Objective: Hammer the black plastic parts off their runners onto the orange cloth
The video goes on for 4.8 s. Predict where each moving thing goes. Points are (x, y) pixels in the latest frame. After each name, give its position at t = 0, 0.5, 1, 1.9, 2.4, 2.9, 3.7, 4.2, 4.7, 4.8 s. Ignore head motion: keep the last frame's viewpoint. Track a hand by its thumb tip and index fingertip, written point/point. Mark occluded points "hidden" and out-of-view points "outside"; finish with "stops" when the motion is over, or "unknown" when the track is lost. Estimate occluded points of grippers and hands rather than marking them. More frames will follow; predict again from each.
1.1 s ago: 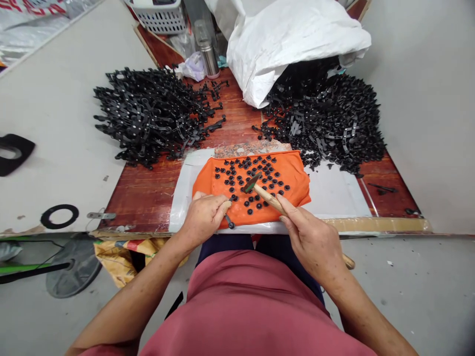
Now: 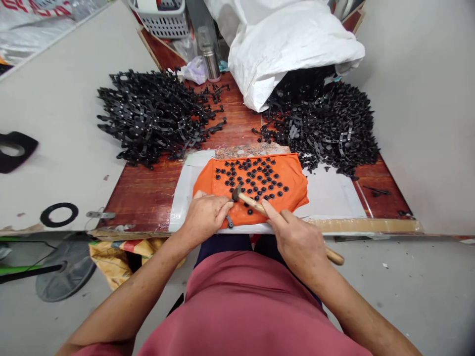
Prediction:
wooden-handled hammer with green head: (263, 211) (267, 203) (272, 199) (281, 221) (295, 227) (294, 228) (289, 223) (284, 226) (317, 210) (315, 209)
bunch of black plastic runners: (229, 220) (229, 220) (233, 227) (232, 223) (246, 226) (247, 226) (248, 225) (245, 221) hidden hidden
left hand: (231, 203)/(224, 214) (231, 204)/(224, 215) (239, 212)/(232, 223) (230, 210)/(232, 212) (244, 209)/(244, 216) (245, 209)/(243, 217) (244, 213)/(244, 217) (247, 214)/(245, 220) unknown
right hand: (283, 222)/(267, 200) (281, 220)/(264, 197) (272, 213)/(264, 194) (278, 234)/(272, 215) (299, 241)/(295, 221) (300, 240)/(294, 219) (297, 238)/(287, 216) (295, 238)/(287, 215) (321, 220)/(315, 201) (319, 220)/(313, 202)

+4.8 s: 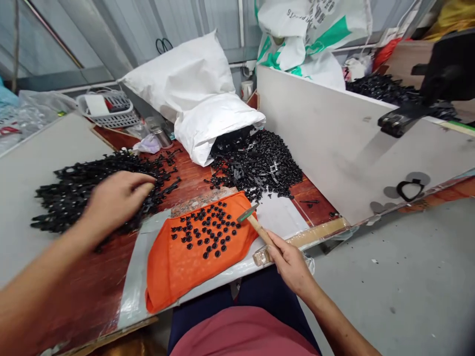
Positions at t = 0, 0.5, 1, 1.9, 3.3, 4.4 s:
wooden-handled hammer with green head: (265, 236) (265, 240) (267, 241) (268, 234) (265, 238) (212, 240)
bunch of black plastic runners: hidden hidden (240, 175) (162, 285) (185, 258) (190, 254)
left hand: (148, 183)/(148, 182) (270, 174)/(277, 170) (245, 173)/(251, 169) (170, 270)/(180, 252) (185, 245)/(180, 250) (182, 250)/(184, 251)
right hand: (270, 246)/(263, 230) (270, 250)/(257, 234) (271, 250)/(260, 234) (268, 245)/(266, 234) (266, 247)/(263, 233) (225, 250)/(211, 234)

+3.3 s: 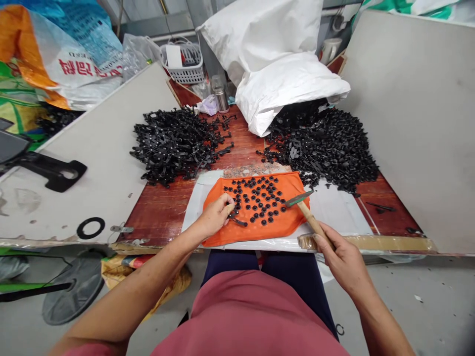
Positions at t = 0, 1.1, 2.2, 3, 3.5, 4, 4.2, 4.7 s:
wooden-handled hammer with green head: (315, 226) (263, 210) (312, 218) (305, 209) (299, 215) (300, 218) stops
bunch of black plastic runners: (235, 216) (237, 214) (211, 193) (211, 195) (213, 198) (210, 190) (214, 194) (220, 202)
left hand: (236, 205)/(231, 208) (232, 208)/(232, 209) (218, 196)/(216, 189) (216, 198)/(218, 190) (216, 197)/(216, 196) (208, 193)/(211, 193) (212, 193)/(215, 195) (219, 208)/(222, 204)
right hand: (317, 235)/(312, 221) (274, 222)/(263, 203) (316, 230)/(315, 214) (308, 221)/(306, 202) (301, 227)/(298, 209) unknown

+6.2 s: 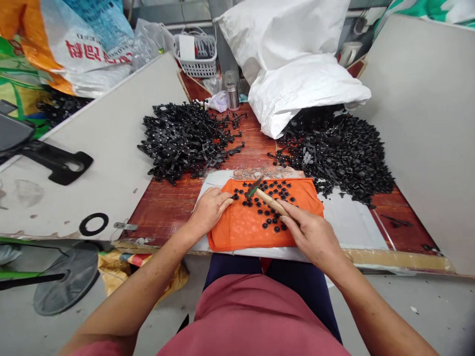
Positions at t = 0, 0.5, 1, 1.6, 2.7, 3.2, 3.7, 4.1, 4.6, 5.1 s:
wooden-handled hammer with green head: (278, 208) (267, 196) (263, 201) (261, 201) (290, 210) (291, 219) (291, 222) stops
bunch of black plastic runners: (232, 198) (233, 197) (235, 197) (220, 204) (222, 201) (227, 201) (234, 206) stops
left hand: (231, 200)/(230, 202) (232, 199)/(231, 200) (232, 200)/(232, 200) (221, 197)/(232, 192) (223, 202)/(226, 201) (226, 202)/(225, 210) (235, 197)/(233, 208) (238, 198)/(235, 208) stops
right hand: (286, 217)/(278, 200) (274, 208)/(266, 189) (272, 212)/(260, 192) (269, 208)/(258, 190) (298, 224)/(291, 204) (300, 232)/(291, 214) (300, 233)/(292, 217) stops

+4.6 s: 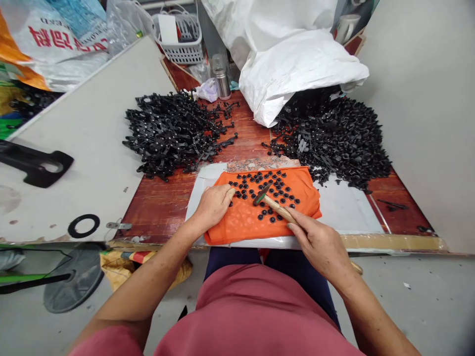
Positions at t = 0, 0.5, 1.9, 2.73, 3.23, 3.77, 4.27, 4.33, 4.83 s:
wooden-handled hammer with green head: (284, 214) (285, 214) (265, 198) (262, 204) (279, 191) (358, 206) (350, 208) stops
bunch of black plastic runners: (230, 201) (231, 200) (232, 193) (230, 201) (226, 199) (227, 212) hidden hidden hidden
left hand: (233, 190)/(230, 202) (233, 191)/(229, 202) (231, 191)/(230, 202) (230, 193)/(231, 201) (229, 189)/(229, 198) (235, 201)/(231, 206) (103, 110)/(102, 101) (156, 131)/(158, 126) (284, 143)/(279, 142)
right hand: (294, 223)/(285, 208) (293, 224)/(285, 208) (278, 212)/(265, 191) (276, 213)/(262, 192) (287, 208)/(278, 184) (356, 216)/(358, 200) (354, 215)/(352, 200) stops

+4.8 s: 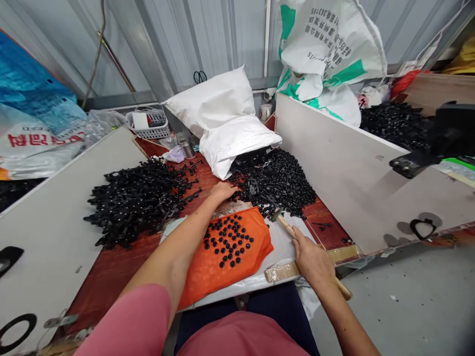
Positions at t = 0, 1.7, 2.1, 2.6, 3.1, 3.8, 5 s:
bunch of black plastic runners: hidden (192, 278) (200, 282) (209, 280) (213, 276) (218, 281) (217, 283)
left hand: (237, 189)/(233, 190) (198, 269)/(201, 261) (201, 262)/(200, 273) (210, 263)/(211, 272) (211, 261)/(211, 268) (215, 260)/(217, 265) (215, 261)/(217, 266)

